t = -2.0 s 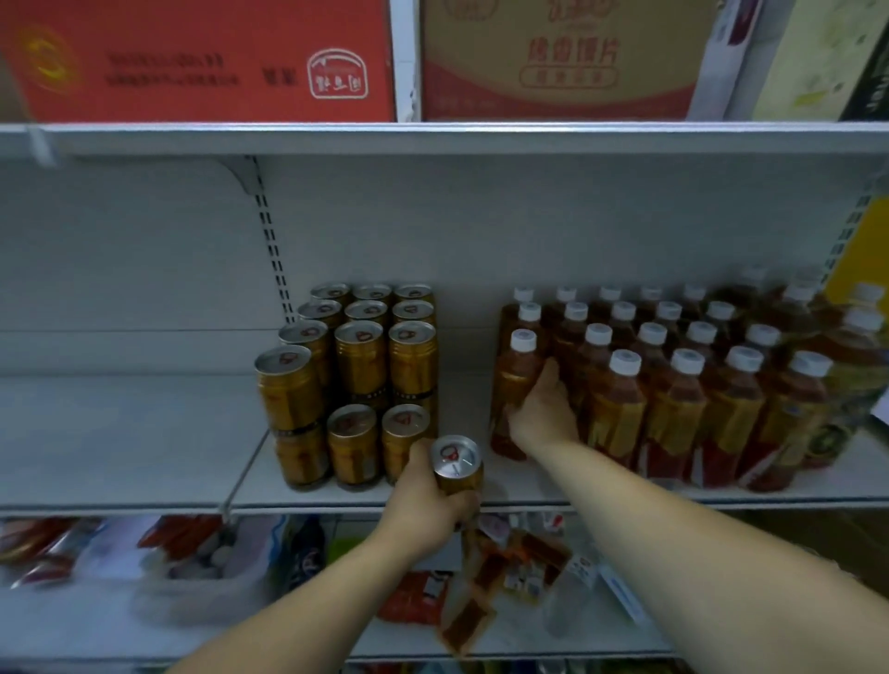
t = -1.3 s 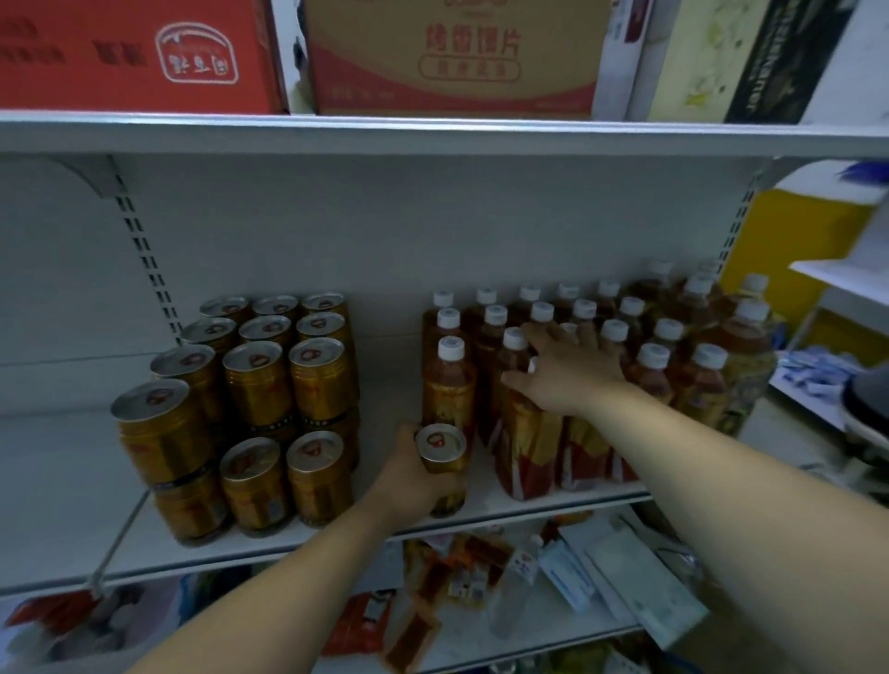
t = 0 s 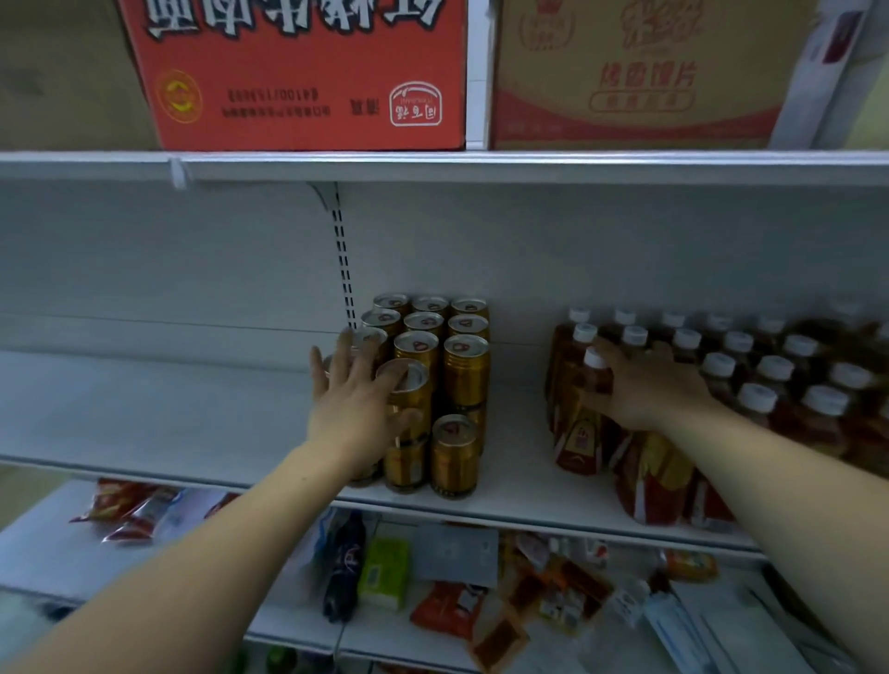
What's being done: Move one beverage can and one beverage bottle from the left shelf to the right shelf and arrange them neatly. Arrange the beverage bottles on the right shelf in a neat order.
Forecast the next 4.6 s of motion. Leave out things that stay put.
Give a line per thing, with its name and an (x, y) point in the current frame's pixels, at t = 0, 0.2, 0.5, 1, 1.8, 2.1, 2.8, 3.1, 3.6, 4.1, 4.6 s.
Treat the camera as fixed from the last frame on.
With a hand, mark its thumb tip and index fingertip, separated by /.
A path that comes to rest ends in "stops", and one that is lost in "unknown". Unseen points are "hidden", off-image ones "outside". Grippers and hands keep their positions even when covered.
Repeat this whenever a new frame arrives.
left hand: (415, 400)/(406, 350) (414, 396)/(401, 347) (377, 350)/(342, 329) (350, 330)/(369, 339) (379, 289)/(399, 314) (373, 287)/(396, 307) (328, 359)/(374, 365) (328, 397)/(369, 395) (364, 354)/(343, 325) (581, 371)/(569, 323) (647, 329)/(596, 307)
right hand: (576, 387)/(596, 335) (575, 389)/(595, 338) (492, 364)/(524, 323) (438, 332)/(461, 321) (442, 315)/(452, 312) (441, 313)/(451, 306) (472, 307)/(475, 323) (455, 387)/(454, 380) (502, 363)/(540, 342) (655, 345)/(678, 333) (665, 325)/(685, 305)

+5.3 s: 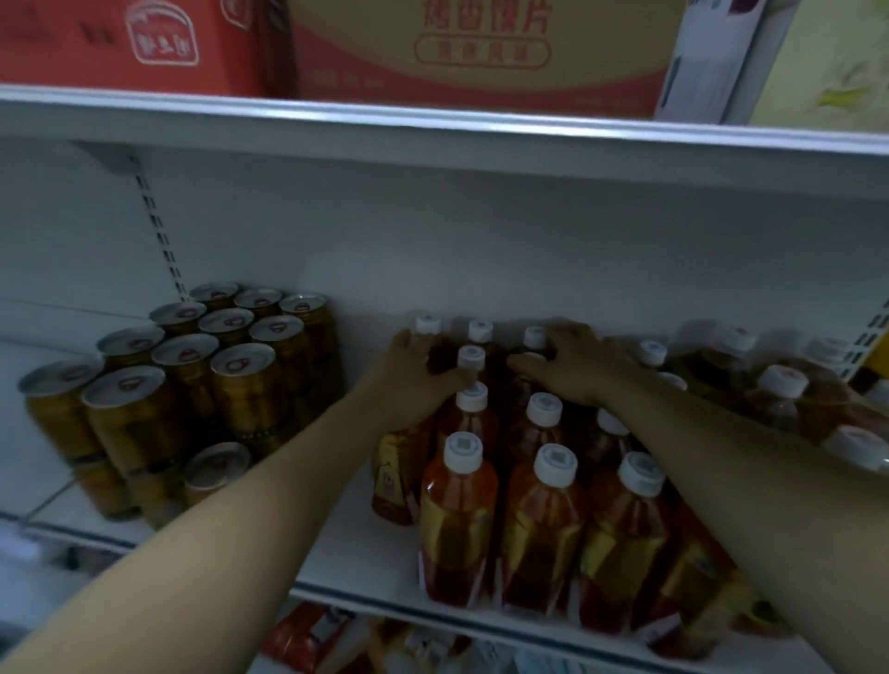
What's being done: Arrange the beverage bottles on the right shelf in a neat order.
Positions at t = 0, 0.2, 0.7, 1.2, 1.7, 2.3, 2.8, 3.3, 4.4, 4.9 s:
left hand: (479, 369)/(454, 338) (469, 368)/(452, 337) (502, 437)/(483, 366) (493, 510)/(472, 383) (619, 514)/(566, 401) (593, 402)/(550, 354) (588, 392)/(556, 346) (559, 374)/(557, 346) (739, 516)/(694, 410) outside/(812, 439)
right hand: (506, 357)/(543, 327) (508, 356)/(538, 330) (516, 398)/(527, 364) (530, 451)/(544, 386) (655, 449)/(676, 408) (595, 375)/(603, 335) (604, 391)/(603, 358) (598, 393)/(600, 343) (756, 412)/(749, 368) (817, 435)/(848, 375)

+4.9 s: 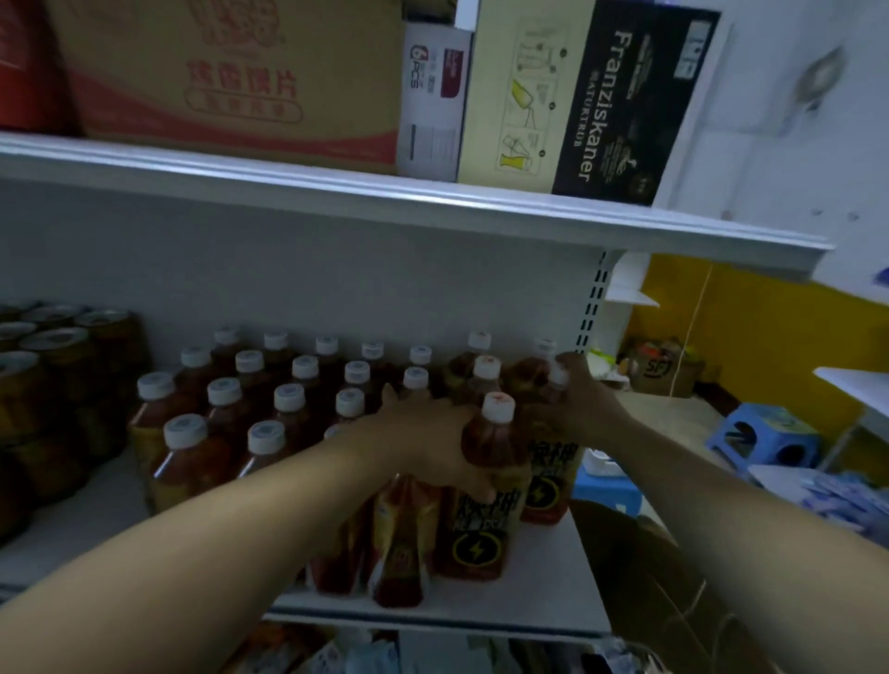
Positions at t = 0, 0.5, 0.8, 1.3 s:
left hand: (501, 499)/(496, 409) (501, 497)/(487, 419) (467, 465)/(441, 389) (324, 445)/(314, 369)
right hand: (519, 410)/(553, 365) (528, 407)/(553, 359) (509, 378)/(538, 332) (406, 420)/(432, 364)

